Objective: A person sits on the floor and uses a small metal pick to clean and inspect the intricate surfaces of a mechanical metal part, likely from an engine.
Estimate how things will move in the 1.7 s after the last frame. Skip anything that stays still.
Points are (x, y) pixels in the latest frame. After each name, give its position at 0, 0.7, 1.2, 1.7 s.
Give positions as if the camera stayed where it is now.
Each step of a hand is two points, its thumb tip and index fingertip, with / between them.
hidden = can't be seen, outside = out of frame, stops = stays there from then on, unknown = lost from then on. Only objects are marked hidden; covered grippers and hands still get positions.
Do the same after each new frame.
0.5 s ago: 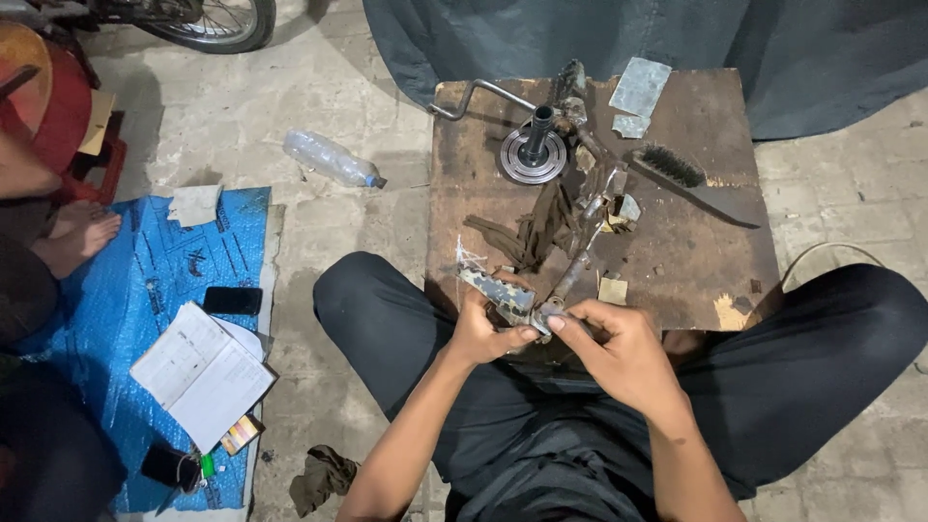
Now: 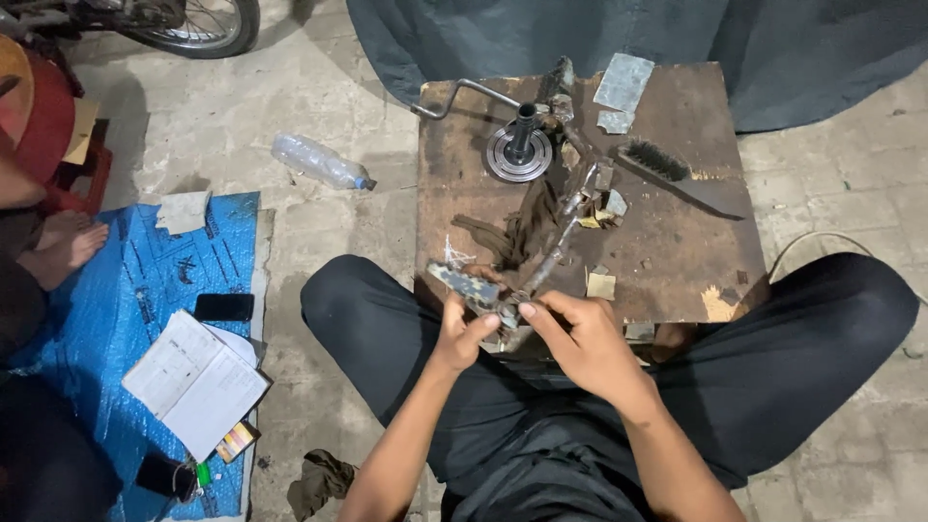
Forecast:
left hand: (498, 315)/(488, 276) (505, 323)/(482, 269) (516, 326)/(489, 276) (520, 328)/(491, 282)

